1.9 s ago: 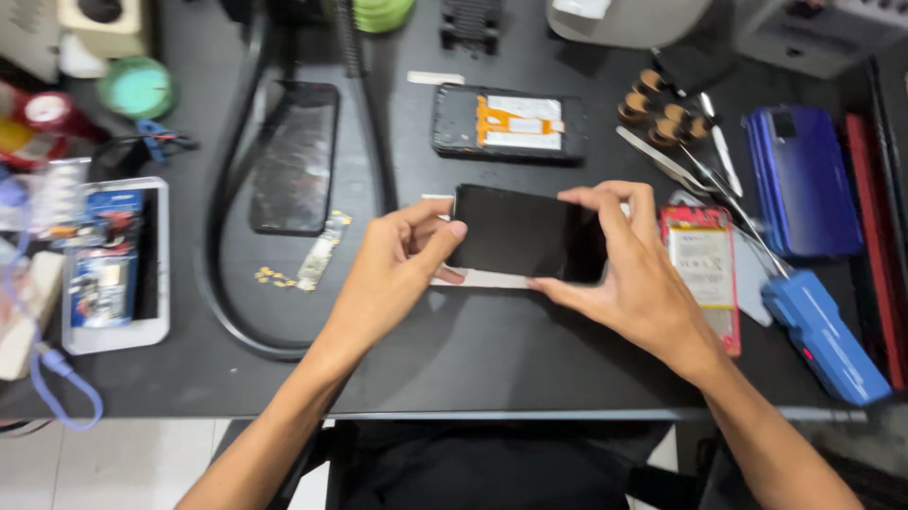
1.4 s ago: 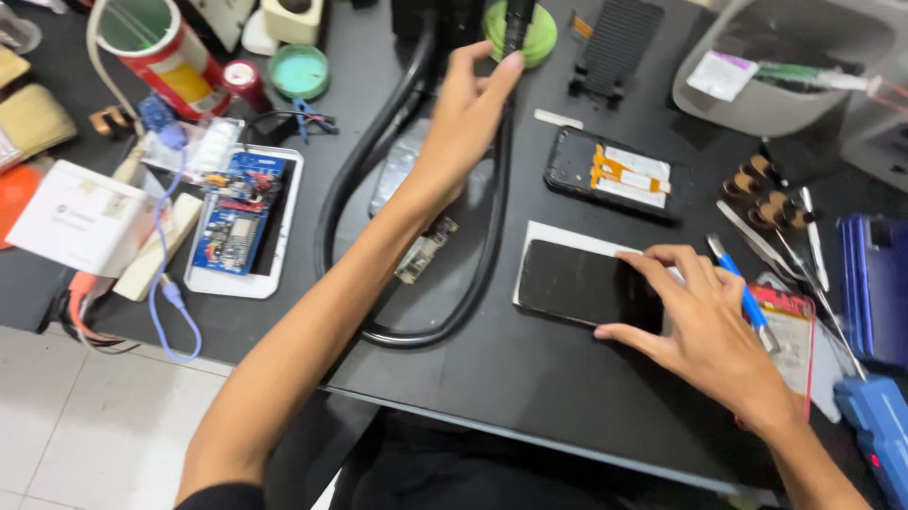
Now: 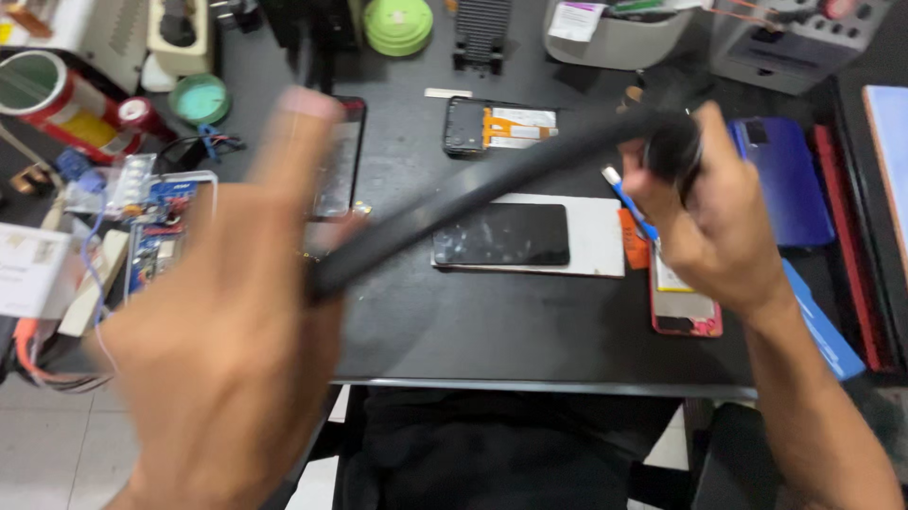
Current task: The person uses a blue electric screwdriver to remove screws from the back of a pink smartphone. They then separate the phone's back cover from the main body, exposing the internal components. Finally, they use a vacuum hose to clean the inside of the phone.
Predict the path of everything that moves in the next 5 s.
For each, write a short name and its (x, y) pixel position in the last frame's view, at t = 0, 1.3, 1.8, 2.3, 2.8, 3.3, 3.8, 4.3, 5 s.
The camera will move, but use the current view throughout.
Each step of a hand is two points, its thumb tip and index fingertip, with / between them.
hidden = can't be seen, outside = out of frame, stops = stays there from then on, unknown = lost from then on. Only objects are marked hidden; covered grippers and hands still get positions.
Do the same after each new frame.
black phone screen panel: (501, 235) (501, 235) (501, 235) (501, 235) (501, 235) (501, 235) (500, 230) (529, 230) (529, 230)
black hot air gun with hose: (670, 153) (401, 102) (474, 119) (581, 130) (473, 131) (399, 171) (433, 196) (479, 190) (534, 90)
left hand: (325, 242)/(301, 76) (441, 110)/(398, 43) (500, 136)/(485, 114) (602, 155)/(586, 124) (501, 152)/(480, 88) (439, 190)/(423, 164) (472, 219)/(452, 209) (516, 216)/(505, 184) (592, 103)/(564, 80)
right hand: (625, 182)/(639, 160) (597, 145)/(593, 137) (554, 192)/(556, 181) (621, 149)/(620, 144) (594, 166)/(594, 159) (583, 171)/(585, 166) (526, 285)/(525, 203) (553, 228)/(560, 175) (636, 143)/(545, 142)

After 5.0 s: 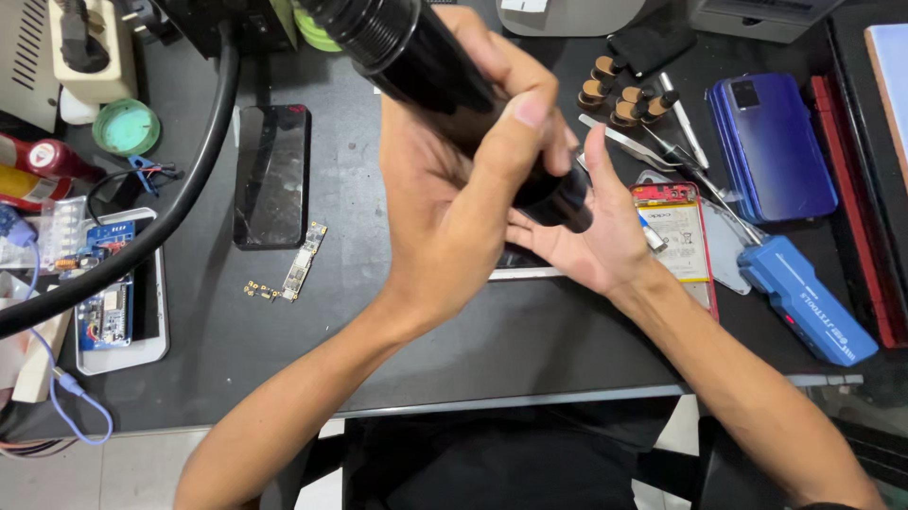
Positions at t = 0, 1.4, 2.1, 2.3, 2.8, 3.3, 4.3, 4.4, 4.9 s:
black hot air gun with hose: (461, 99) (535, 120) (550, 99) (503, 107) (354, 131) (356, 183) (533, 199) (545, 197) (566, 188)
left hand: (533, 108)/(494, 84) (569, 139)/(549, 123) (580, 120)/(564, 99) (540, 126)/(519, 97) (400, 141)/(372, 96) (409, 197)/(386, 170) (564, 229)/(563, 153) (582, 223)/(576, 153) (602, 215)/(594, 172)
right hand: (606, 128)/(508, 133) (787, 118)/(673, 192) (791, 118)/(677, 187) (776, 118)/(671, 184) (625, 124)/(604, 173) (547, 171)/(568, 193) (584, 152)/(594, 177) (606, 143)/(602, 173) (631, 140)/(618, 177)

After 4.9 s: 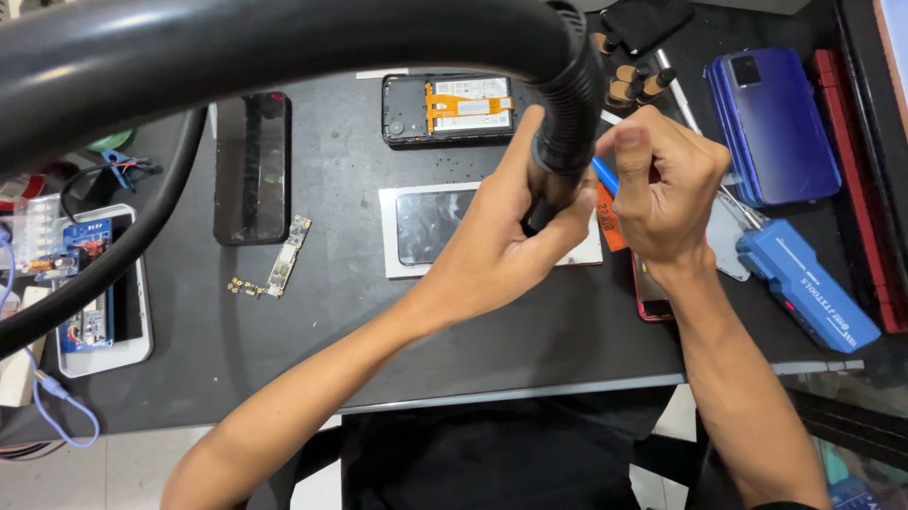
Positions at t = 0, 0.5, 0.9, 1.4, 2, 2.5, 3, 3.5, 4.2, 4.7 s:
black hot air gun with hose: (556, 173) (458, 198) (388, 204) (322, 186) (317, 124) (347, 109) (470, 96) (585, 87) (441, 105) (354, 121)
left hand: (595, 200)/(585, 154) (503, 220)/(486, 182) (438, 215)/(415, 190) (374, 196)/(349, 174) (365, 129)/(338, 109) (392, 114)/(368, 76) (504, 121)/(473, 39) (610, 119)/(593, 91) (484, 122)/(460, 57) (400, 138)/(374, 88)
right hand: (624, 119)/(612, 159) (612, 122)/(596, 157) (602, 124)/(591, 160) (599, 127)/(588, 159) (604, 123)/(589, 156) (608, 125)/(589, 158) (631, 121)/(597, 154) (678, 107)/(621, 140) (657, 111)/(601, 148) (642, 116)/(596, 153)

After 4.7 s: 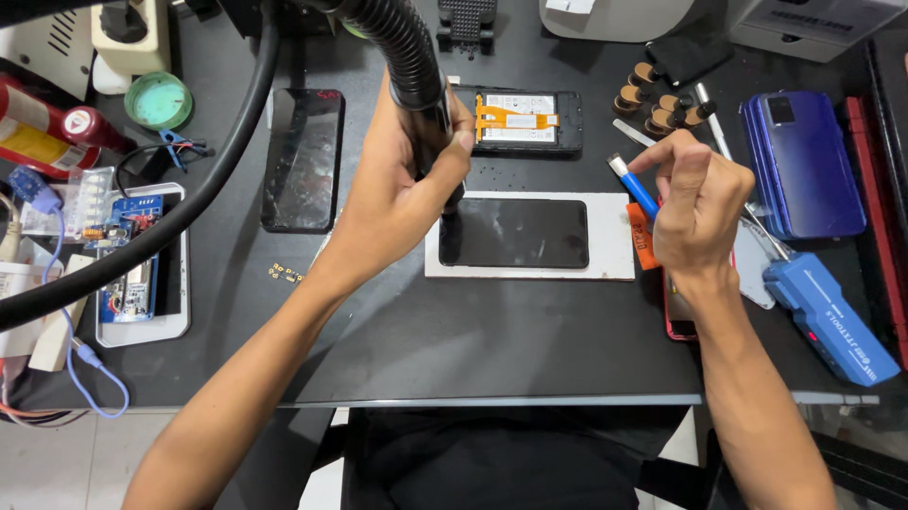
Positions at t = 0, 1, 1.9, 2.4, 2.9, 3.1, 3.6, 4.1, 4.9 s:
black hot air gun with hose: (428, 125) (465, 210) (646, 206) (601, 210) (472, 216) (432, 205) (401, 199) (418, 136) (529, 130)
left hand: (469, 144)/(453, 96) (503, 240)/(491, 206) (659, 250)/(674, 170) (617, 247)/(626, 186) (514, 237)/(497, 222) (475, 229)/(459, 195) (443, 217)/(425, 180) (452, 147)/(437, 114) (562, 155)/(556, 73)
right hand: (700, 145)/(639, 177) (699, 150)/(639, 178) (718, 145)/(673, 182) (715, 143)/(663, 182) (703, 147)/(640, 178) (699, 148)/(638, 177) (700, 150)/(638, 179) (706, 149)/(639, 175) (629, 143)/(638, 155)

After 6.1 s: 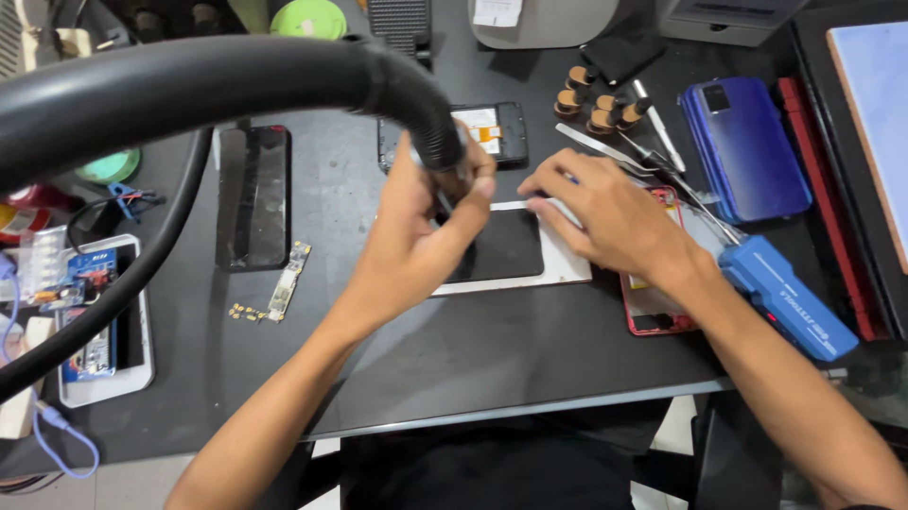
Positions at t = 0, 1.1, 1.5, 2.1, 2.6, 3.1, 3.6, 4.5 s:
black hot air gun with hose: (450, 170) (487, 234) (566, 230) (435, 249) (337, 242) (337, 159) (441, 143) (469, 147)
left hand: (491, 193)/(471, 170) (522, 254)/(512, 227) (589, 262)/(598, 182) (478, 267)/(461, 243) (386, 252)/(356, 221) (378, 164)/(354, 138) (469, 161)/(441, 87) (507, 162)/(490, 99)
right hand: (536, 212)/(531, 197) (584, 169)/(584, 163) (600, 191)/(604, 170) (584, 164)/(589, 164) (578, 167)/(580, 159) (579, 166)/(590, 161) (582, 168)/(591, 163) (594, 155)/(600, 151)

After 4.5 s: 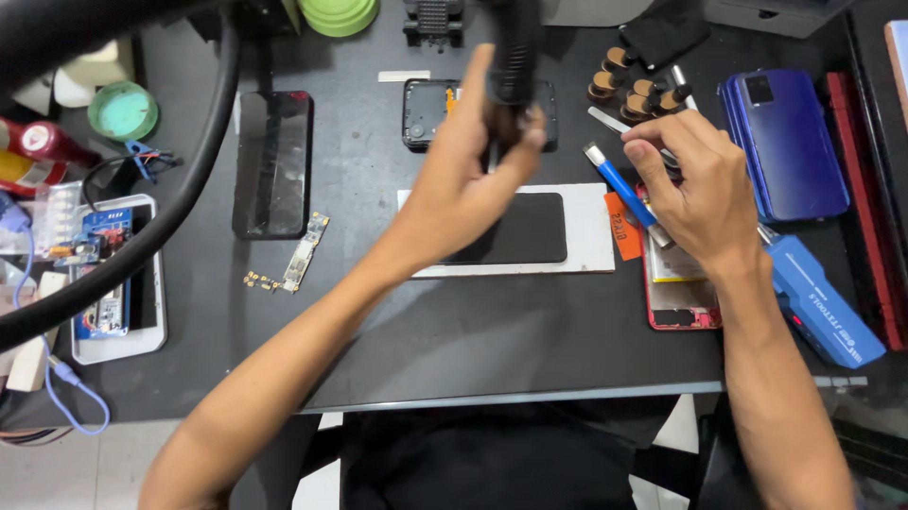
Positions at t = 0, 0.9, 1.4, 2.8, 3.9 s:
black hot air gun with hose: (505, 120) (418, 215) (573, 194) (372, 113) (600, 105)
left hand: (544, 139)/(532, 70) (465, 241)/(448, 210) (586, 234)/(598, 144) (415, 127)/(392, 92) (623, 143)/(623, 88)

